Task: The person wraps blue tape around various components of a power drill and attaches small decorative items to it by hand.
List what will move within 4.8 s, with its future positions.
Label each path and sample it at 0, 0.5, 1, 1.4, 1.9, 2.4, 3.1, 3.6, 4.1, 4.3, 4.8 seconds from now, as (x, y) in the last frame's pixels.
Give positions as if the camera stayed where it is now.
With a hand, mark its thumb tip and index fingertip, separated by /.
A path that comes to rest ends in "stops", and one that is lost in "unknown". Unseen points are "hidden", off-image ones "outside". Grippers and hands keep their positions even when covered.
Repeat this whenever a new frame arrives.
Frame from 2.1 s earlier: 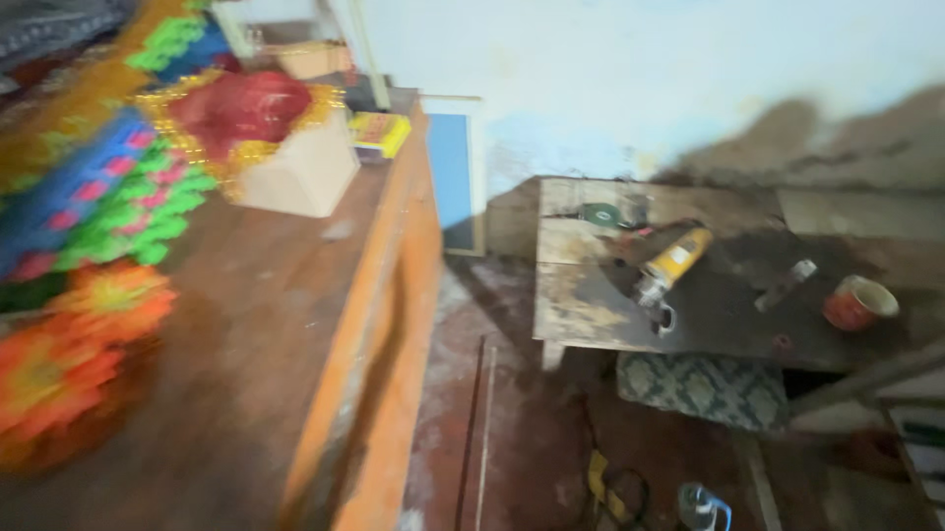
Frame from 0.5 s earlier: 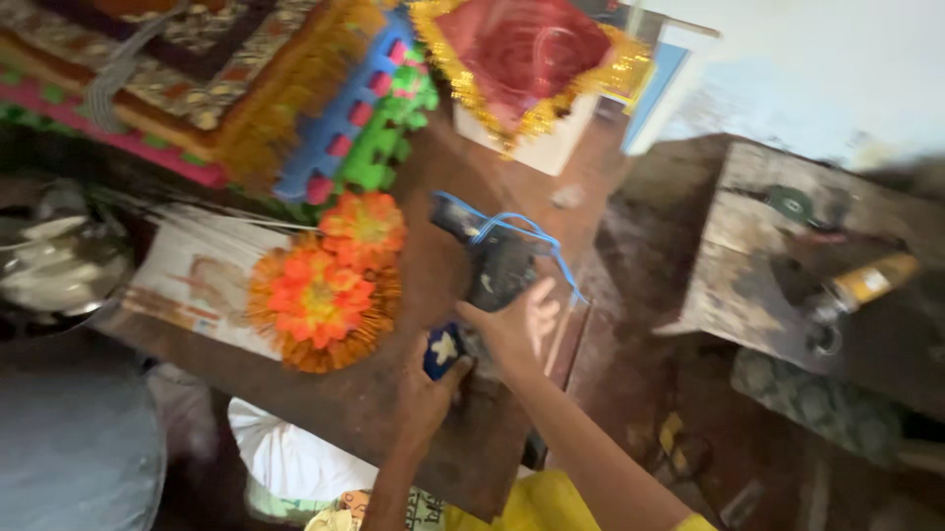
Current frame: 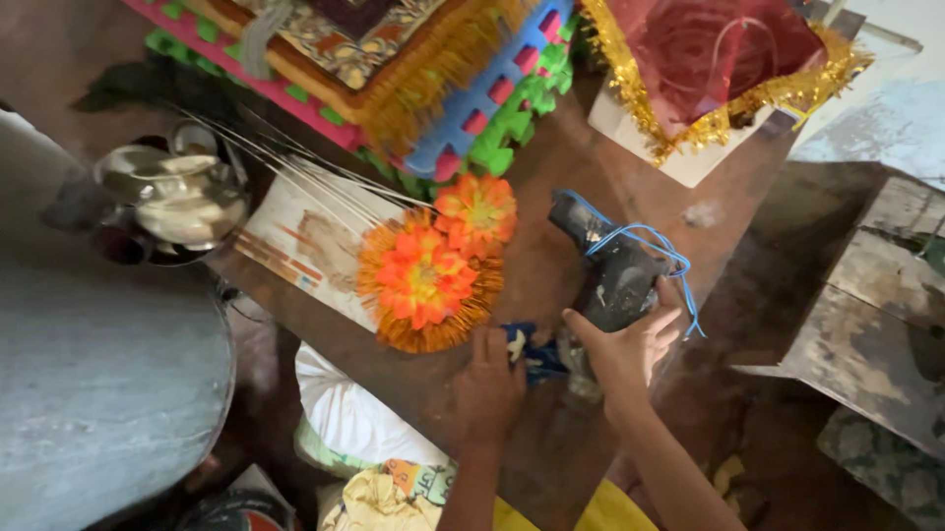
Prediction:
black power drill with blue wire: (616, 292) (594, 296) (606, 279) (621, 271) (617, 298) (601, 317) (602, 365) (605, 352) (609, 346) (609, 290) (607, 331)
blue floral cloth: (529, 351) (517, 357) (521, 341) (525, 338) (521, 354) (513, 369) (631, 315) (622, 305) (645, 295) (642, 291) (636, 279)
left hand: (523, 359)/(499, 336) (508, 364)/(486, 335) (514, 348)/(492, 323) (521, 347)/(498, 320) (529, 359)/(503, 332) (517, 366)/(515, 350) (635, 338)/(646, 312) (622, 313)/(632, 305) (637, 310)/(649, 293) (660, 350)/(655, 337) (625, 291)/(639, 280)
right hand: (567, 319)/(667, 284) (553, 316)/(650, 287) (561, 301)/(659, 274) (570, 299)/(671, 267) (567, 325)/(666, 288) (531, 380)/(620, 367) (537, 436)/(611, 415) (548, 439)/(613, 412) (550, 432)/(619, 405) (549, 423)/(617, 403) (549, 415)/(619, 396)

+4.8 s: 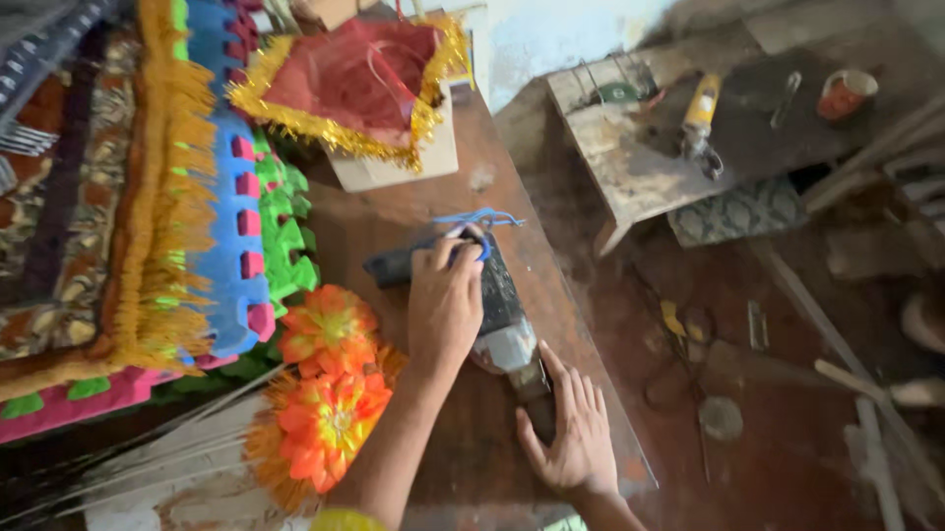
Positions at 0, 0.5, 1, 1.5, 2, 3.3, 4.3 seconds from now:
black power drill with blue wire: (498, 302) (483, 271) (462, 268) (464, 269) (481, 266) (470, 258) (497, 276)
blue floral cloth: (475, 245) (504, 319) (533, 336) (538, 376) (525, 368) (484, 346) (479, 295)
left hand: (477, 261)/(479, 244) (513, 352)/(515, 325) (531, 359)/(526, 339) (535, 405)/(550, 373) (522, 399)/(535, 370) (482, 372)/(476, 336) (496, 308)/(479, 285)
right hand: (520, 409)/(550, 340) (520, 421)/(551, 350) (518, 440)/(547, 398) (526, 435)/(553, 388) (521, 423)/(560, 380) (522, 403)/(556, 377) (530, 394)/(588, 358)

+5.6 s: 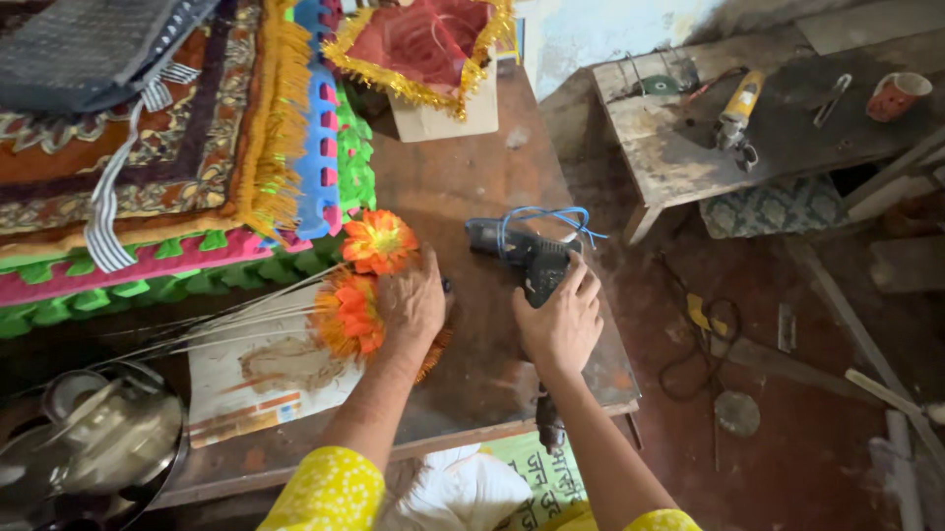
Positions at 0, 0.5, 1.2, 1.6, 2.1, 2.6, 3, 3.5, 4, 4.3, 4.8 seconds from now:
blue floral cloth: (444, 286) (392, 262) (271, 206) (373, 370) (320, 377) (319, 382) (282, 378) (290, 359) (270, 354) (259, 351) (263, 413)
orange artificial flowers with tinsel: (363, 283) (343, 263) (286, 189) (409, 262) (381, 253) (383, 246) (386, 228) (132, 124) outside outside outside
round mat with orange tinsel fringe: (421, 351) (421, 351) (421, 351) (421, 351) (344, 340) (360, 329) (362, 330) (190, 259) (97, 131) (119, 57) (156, 127)
bunch of long white-stemmed feathers: (222, 324) (222, 324) (222, 324) (222, 324) (222, 324) (222, 324) (222, 324) (139, 276) (112, 257) (124, 260) (295, 356)
left hand: (432, 281)/(428, 251) (372, 267)/(374, 252) (297, 218)/(269, 197) (385, 370)/(363, 333) (326, 365)/(303, 364) (323, 373)/(308, 376) (275, 359)/(268, 365) (286, 344)/(273, 346) (273, 332)/(251, 335) (264, 339)/(242, 340) (290, 370)/(286, 361)
right hand: (519, 291)/(576, 252) (521, 289)/(576, 251) (522, 290)/(576, 250) (439, 297)/(490, 264) (347, 285)/(422, 276) (342, 278)/(405, 270) (363, 259)/(393, 239) (159, 162)/(176, 110) outside outside (385, 350)/(378, 316)

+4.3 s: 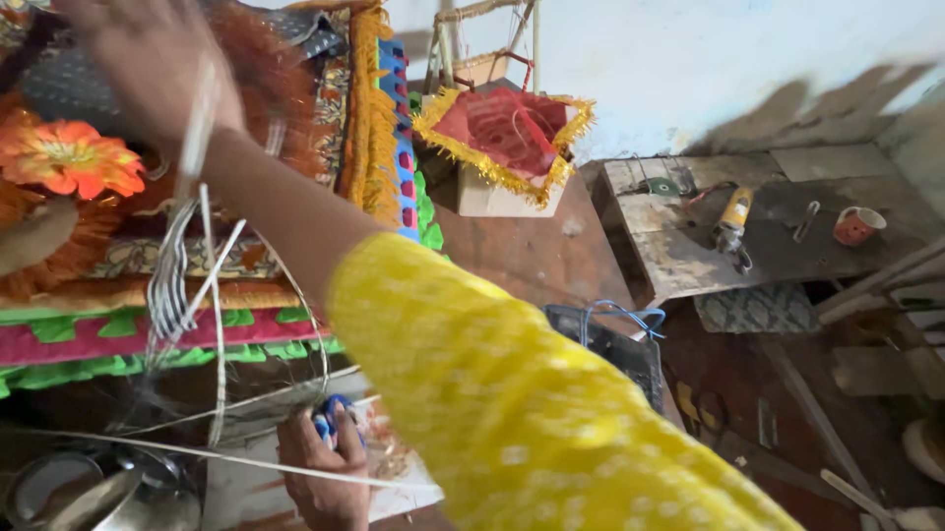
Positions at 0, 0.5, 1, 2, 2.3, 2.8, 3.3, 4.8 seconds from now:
black power drill with blue wire: (623, 354) (623, 354) (623, 354) (623, 354) (623, 354) (623, 354) (597, 391) (596, 396)
blue floral cloth: (334, 422) (302, 491) (302, 487) outside outside outside (549, 425) (595, 349)
round mat with orange tinsel fringe: (258, 89) (295, 163) stops
bunch of long white-stemmed feathers: (207, 302) (334, 419) (330, 499) (313, 441) outside outside stops
left hand: (342, 407)/(315, 406) (341, 441)/(329, 427) (302, 500)/(280, 443) (384, 503)/(391, 512) outside outside (564, 415)/(543, 399) (604, 356)/(594, 347)
right hand: (130, 55)/outside (524, 444)/(518, 405) outside/(485, 443) (404, 517)/(421, 495) outside (69, 467)/(82, 417) (577, 414)/(653, 378) (578, 449)/(631, 408)

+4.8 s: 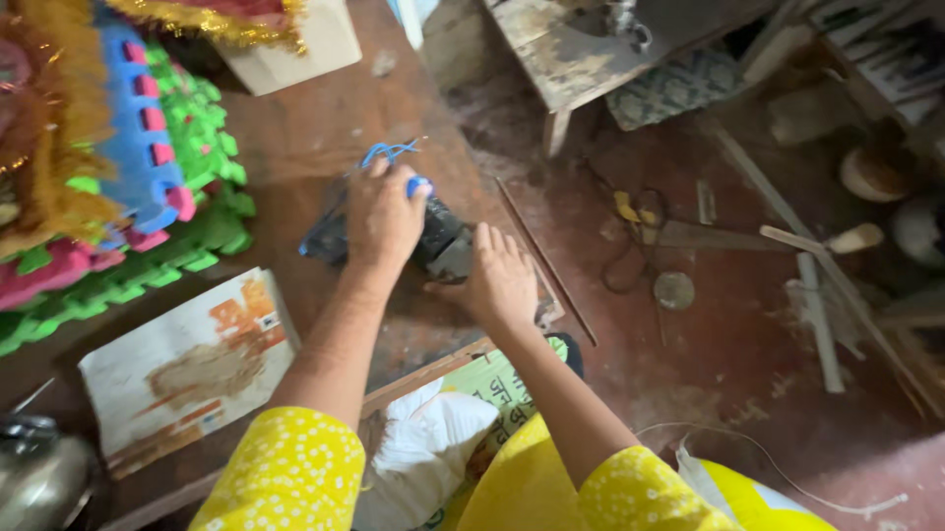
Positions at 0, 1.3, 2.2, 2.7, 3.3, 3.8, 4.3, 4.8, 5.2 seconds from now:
black power drill with blue wire: (437, 236) (383, 227) (357, 286) (273, 332) stops
blue floral cloth: (416, 187) (293, 275) (274, 340) (249, 343) (216, 372) (238, 390) (118, 373) (148, 464) (194, 429)
left hand: (428, 192)/(416, 186) (298, 276)/(284, 273) (272, 346)/(270, 329) (161, 355)/(162, 355) (162, 393)/(146, 387) (119, 394)/(111, 350) (50, 410)/(33, 378) outside (86, 422)/(127, 395)
right hand: (429, 292)/(476, 236) (423, 286)/(463, 229) (416, 300)/(433, 213) (307, 311)/(310, 321) (241, 348)/(248, 321) (194, 312)/(189, 315) (173, 312)/(180, 281) (133, 358)/(165, 333) (322, 306)/(332, 291)

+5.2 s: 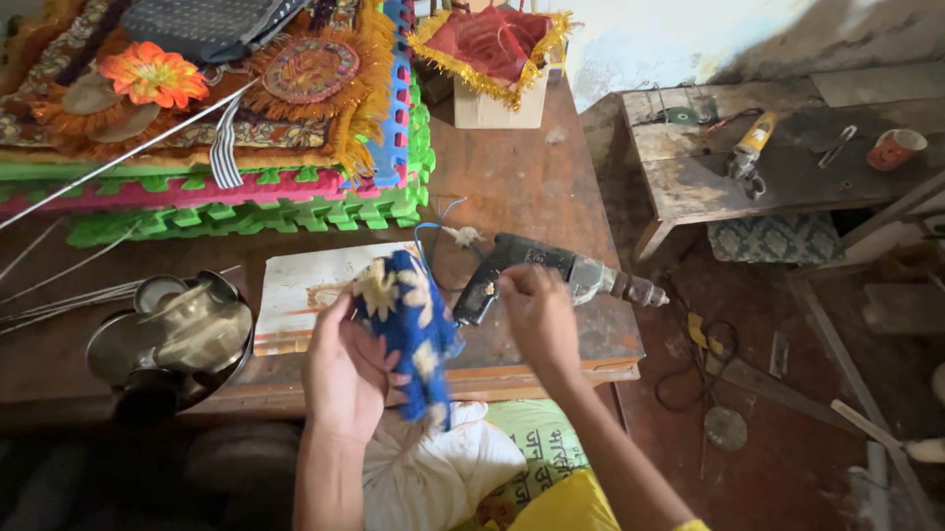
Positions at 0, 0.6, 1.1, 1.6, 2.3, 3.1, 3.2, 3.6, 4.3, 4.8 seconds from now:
blue floral cloth: (406, 327) (473, 318) (478, 320) (482, 326) (477, 338) (483, 324) (481, 328) (462, 316) (475, 271) (470, 314)
left hand: (351, 295)/(378, 287) (469, 295)/(461, 284) (474, 290)/(464, 286) (471, 293)/(464, 288) (466, 308)/(461, 301) (475, 281)/(469, 276) (469, 299)/(459, 294) (461, 290)/(450, 279) (487, 266)/(475, 246) (489, 271)/(475, 257)
right hand: (503, 278)/(508, 272) (515, 238)/(525, 246) (510, 241)/(518, 247) (510, 242)/(520, 251) (516, 242)/(526, 252) (515, 243)/(521, 256) (519, 240)/(525, 250) stops

